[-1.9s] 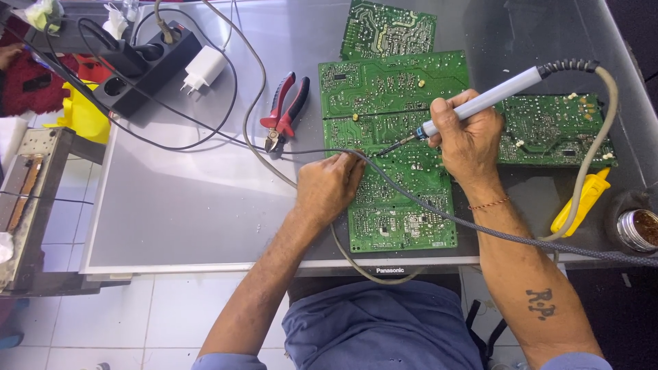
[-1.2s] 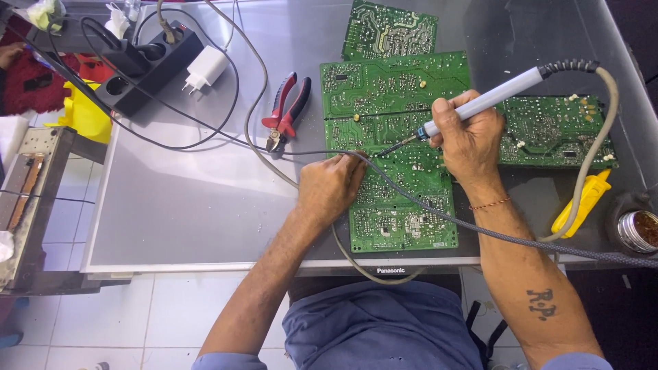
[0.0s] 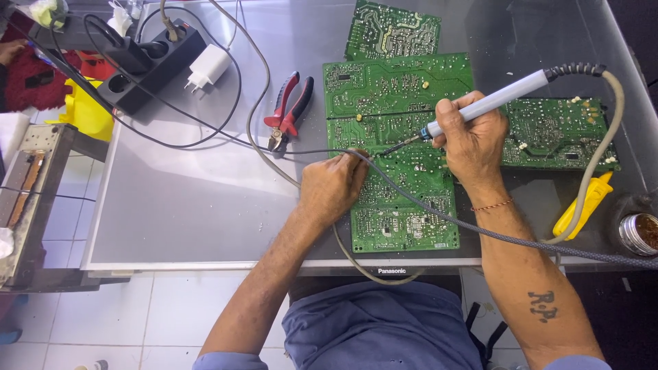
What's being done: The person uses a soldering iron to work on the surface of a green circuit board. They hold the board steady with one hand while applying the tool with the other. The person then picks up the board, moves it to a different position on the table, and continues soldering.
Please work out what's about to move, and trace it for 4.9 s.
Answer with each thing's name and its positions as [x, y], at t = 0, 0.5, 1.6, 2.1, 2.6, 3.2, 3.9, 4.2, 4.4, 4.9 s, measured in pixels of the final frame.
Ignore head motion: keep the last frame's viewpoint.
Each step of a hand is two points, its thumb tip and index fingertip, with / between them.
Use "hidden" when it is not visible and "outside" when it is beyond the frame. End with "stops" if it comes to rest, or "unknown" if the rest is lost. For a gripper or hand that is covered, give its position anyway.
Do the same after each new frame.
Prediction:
right hand: [441, 100]/[442, 119] [445, 98]/[443, 117] [455, 94]/[452, 114] [452, 96]/[451, 115] [444, 102]/[448, 120] [440, 106]/[445, 123] [448, 103]/[451, 120] stops

